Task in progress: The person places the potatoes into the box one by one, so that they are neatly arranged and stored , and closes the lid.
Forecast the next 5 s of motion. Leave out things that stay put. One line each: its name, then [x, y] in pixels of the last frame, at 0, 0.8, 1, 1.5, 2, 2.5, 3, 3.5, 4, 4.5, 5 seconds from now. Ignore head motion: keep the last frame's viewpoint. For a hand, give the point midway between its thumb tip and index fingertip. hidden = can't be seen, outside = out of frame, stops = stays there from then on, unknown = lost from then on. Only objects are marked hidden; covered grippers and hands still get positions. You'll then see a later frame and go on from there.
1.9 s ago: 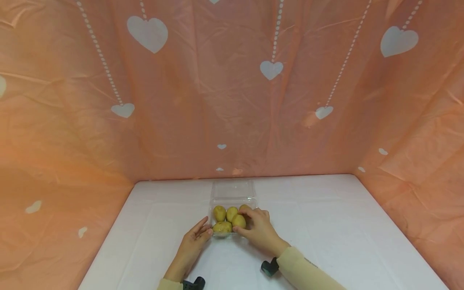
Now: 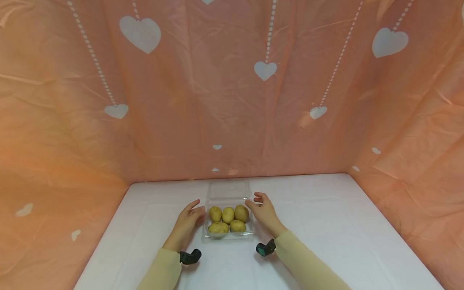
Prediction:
clear plastic clamshell box: [229, 212] [229, 213] [229, 214] [230, 216] [231, 219] stops
left hand: [199, 205] [205, 206] [205, 206] [206, 208] [205, 206] [201, 211] [204, 224] [204, 221] [205, 226] stops
right hand: [248, 198] [246, 201] [246, 202] [246, 201] [252, 197] [255, 203] [252, 221] [252, 220] [253, 225] [252, 228] [251, 230]

